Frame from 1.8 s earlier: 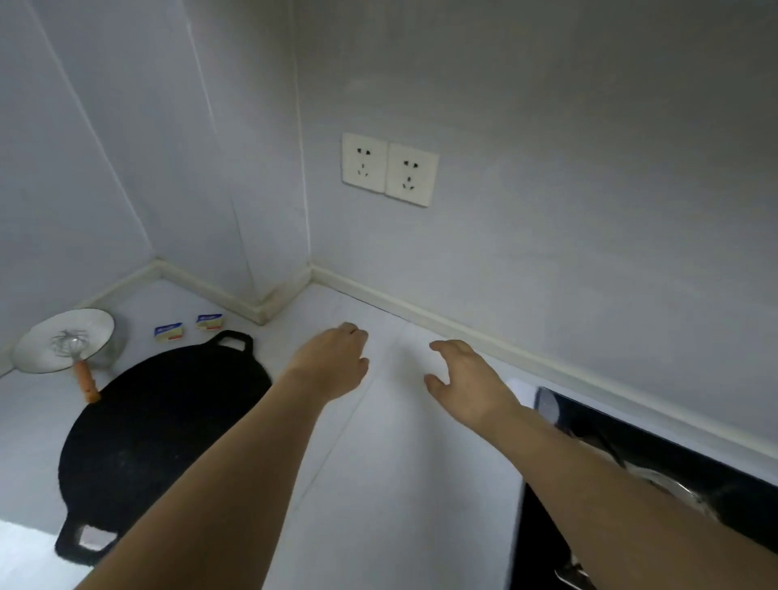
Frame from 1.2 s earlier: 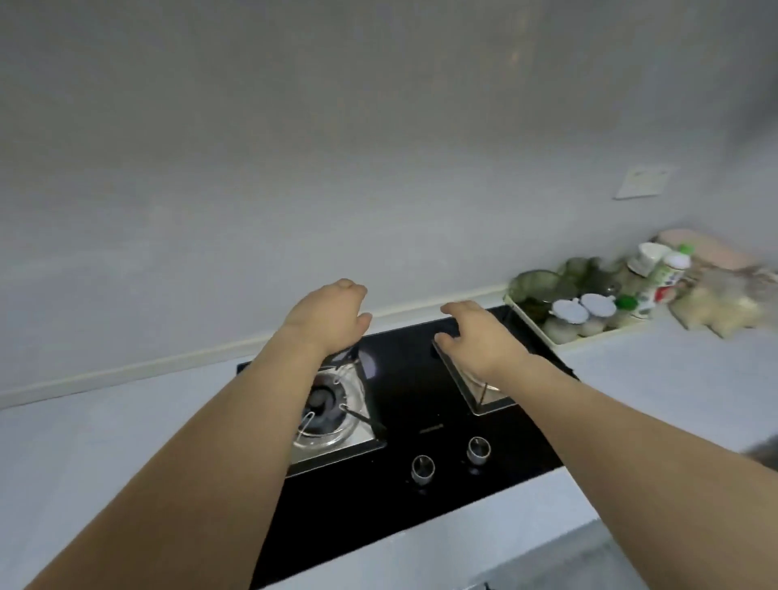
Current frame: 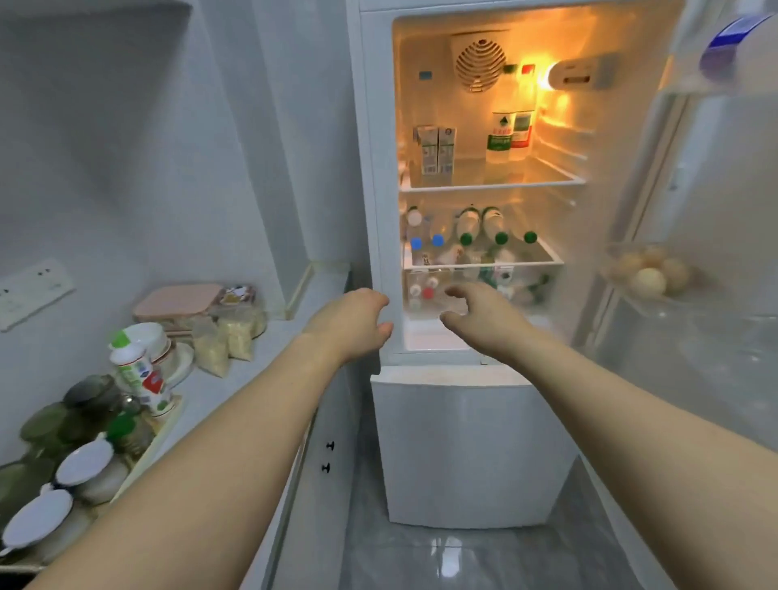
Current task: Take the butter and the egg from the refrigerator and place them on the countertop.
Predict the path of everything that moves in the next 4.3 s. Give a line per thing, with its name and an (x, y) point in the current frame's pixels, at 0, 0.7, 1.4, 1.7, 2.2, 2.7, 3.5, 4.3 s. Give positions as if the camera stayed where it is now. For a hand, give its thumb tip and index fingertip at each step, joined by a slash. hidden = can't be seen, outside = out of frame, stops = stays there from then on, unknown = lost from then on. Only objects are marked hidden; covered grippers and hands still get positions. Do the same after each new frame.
brown egg: (628, 264) (628, 264) (628, 264) (629, 266) (634, 266) (633, 266) (634, 233) (551, 205)
pale brown egg: (650, 282) (650, 282) (650, 282) (647, 280) (651, 286) (650, 283) (693, 252) (630, 197)
left hand: (388, 320)/(381, 305) (545, 231)/(550, 224) (635, 240)/(642, 235) (645, 254)/(630, 253) (645, 265)/(627, 258) (639, 264)/(622, 258) (639, 229)/(642, 232) (546, 202)/(552, 200)
right hand: (448, 311)/(448, 293) (608, 215)/(617, 209) (650, 256)/(666, 269) (640, 272)/(651, 272) (627, 272)/(650, 283) (633, 270)/(650, 276) (677, 233)/(680, 250) (631, 182)/(615, 188)

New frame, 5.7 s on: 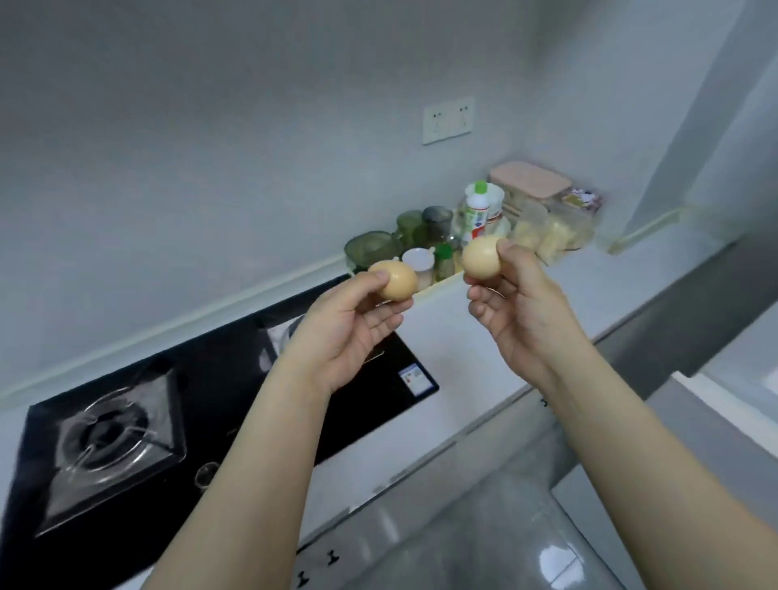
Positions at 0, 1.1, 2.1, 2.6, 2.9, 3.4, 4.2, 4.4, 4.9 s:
brown egg: (393, 280) hidden outside outside outside outside outside outside outside
pale brown egg: (484, 257) outside outside outside outside outside outside outside outside
right hand: (495, 244)/(471, 254) outside outside outside outside outside outside outside outside

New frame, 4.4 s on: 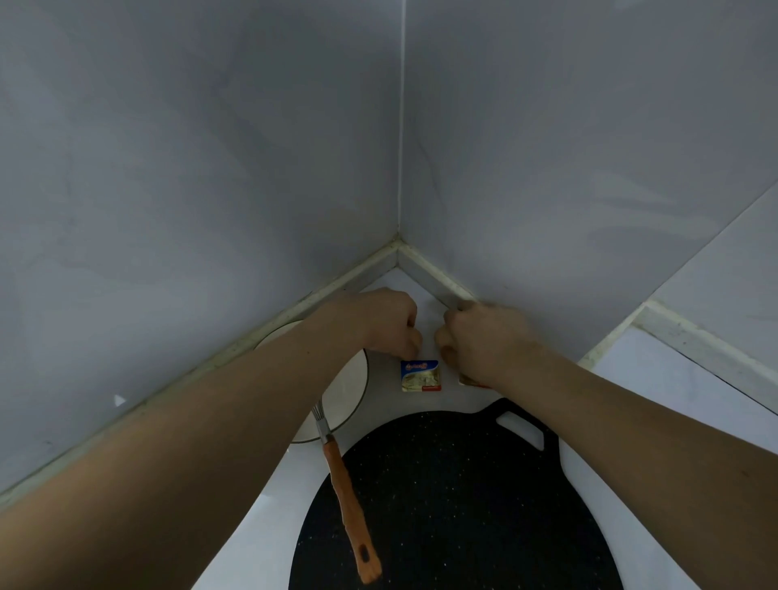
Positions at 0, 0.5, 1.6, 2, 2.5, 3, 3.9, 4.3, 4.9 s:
brown egg: (409, 340) (409, 339) hidden hidden (417, 375) (417, 375) hidden hidden hidden
pale brown egg: (446, 333) (445, 331) (441, 316) (441, 316) (441, 316) (441, 316) hidden hidden hidden
left hand: (419, 346)/(401, 337) (420, 347)/(409, 322) (437, 335)/(424, 296) (451, 344)/(438, 305) (612, 544)/(569, 468) unknown
right hand: (442, 330)/(453, 330) (446, 337)/(449, 309) (464, 360)/(470, 286) (500, 386)/(505, 311) outside/(770, 491) unknown

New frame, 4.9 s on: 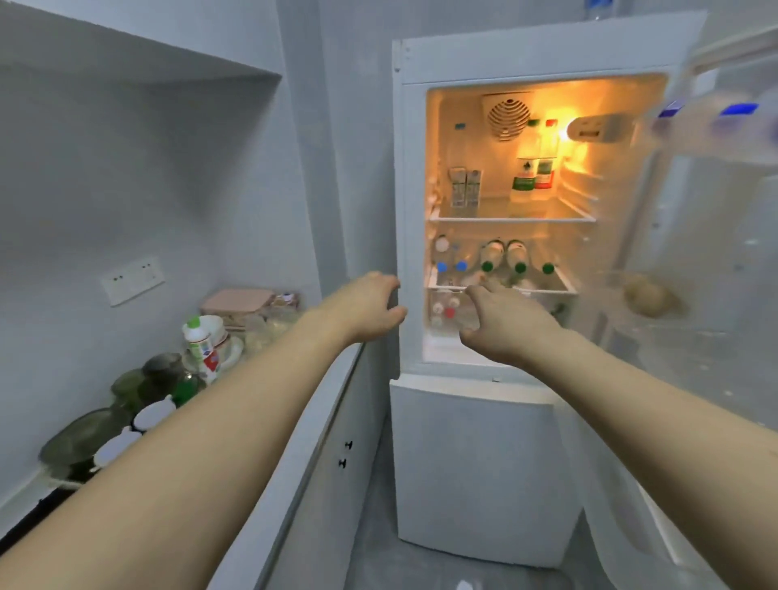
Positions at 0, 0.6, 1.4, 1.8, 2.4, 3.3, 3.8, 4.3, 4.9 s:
pale brown egg: (637, 292) (637, 292) (637, 292) (640, 291) (638, 292) (528, 229) (387, 283) (258, 390) outside
pale brown egg: (652, 299) (652, 299) (652, 299) (646, 301) (647, 302) (581, 236) (449, 279) (319, 360) outside
left hand: (402, 305)/(393, 284) (555, 264)/(562, 252) (626, 274)/(650, 263) (626, 287)/(654, 277) (632, 286)/(645, 283) (532, 236)/(525, 220) (390, 282)/(385, 275) (264, 384)/(254, 381) outside
right hand: (462, 324)/(467, 293) (633, 271)/(647, 272) (649, 291)/(655, 290) (645, 293)/(662, 283) (648, 296)/(656, 290) (569, 230)/(576, 225) (444, 269)/(441, 267) (314, 348)/(316, 352) outside

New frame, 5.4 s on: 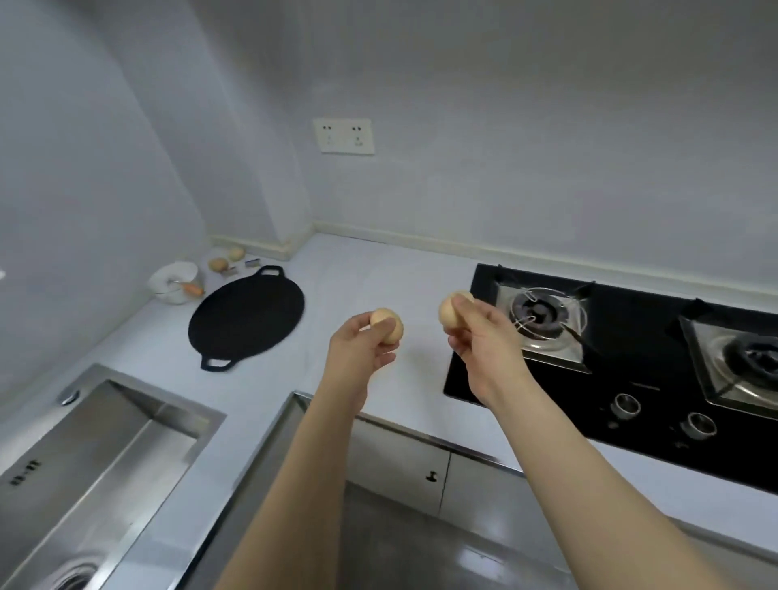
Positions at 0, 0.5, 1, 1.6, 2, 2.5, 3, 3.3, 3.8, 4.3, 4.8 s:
pale brown egg: (387, 326) (261, 311) (212, 276) (164, 219) (158, 215) (174, 232) hidden hidden hidden hidden hidden
pale brown egg: (456, 311) (322, 284) (268, 260) (229, 227) (207, 227) (205, 244) (213, 252) stops
left hand: (391, 323)/(385, 319) (267, 309)/(266, 304) (217, 279)/(214, 274) (173, 226)/(172, 220) (172, 220)/(169, 219) (182, 240)/(182, 238) (193, 251)/(192, 256) (197, 256)/(191, 258) stops
right hand: (454, 298)/(452, 302) (317, 272)/(317, 274) (261, 246)/(261, 253) (217, 217)/(222, 222) (199, 230)/(199, 220) (197, 245)/(196, 237) (207, 249)/(207, 244) (206, 248)/(209, 244) (227, 256)/(222, 247) stops

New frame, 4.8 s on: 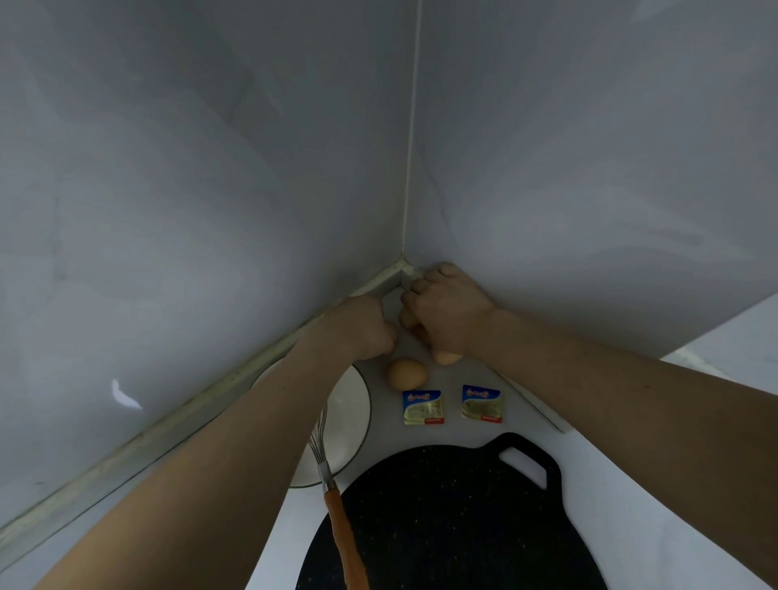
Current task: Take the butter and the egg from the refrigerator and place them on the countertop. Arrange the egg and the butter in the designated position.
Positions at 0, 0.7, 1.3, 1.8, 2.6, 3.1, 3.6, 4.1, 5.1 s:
left hand: (389, 326)/(373, 331) (391, 328)/(368, 302) (445, 442)/(412, 371) unknown
right hand: (433, 350)/(433, 331) (424, 328)/(422, 279) (595, 532)/(592, 394) unknown

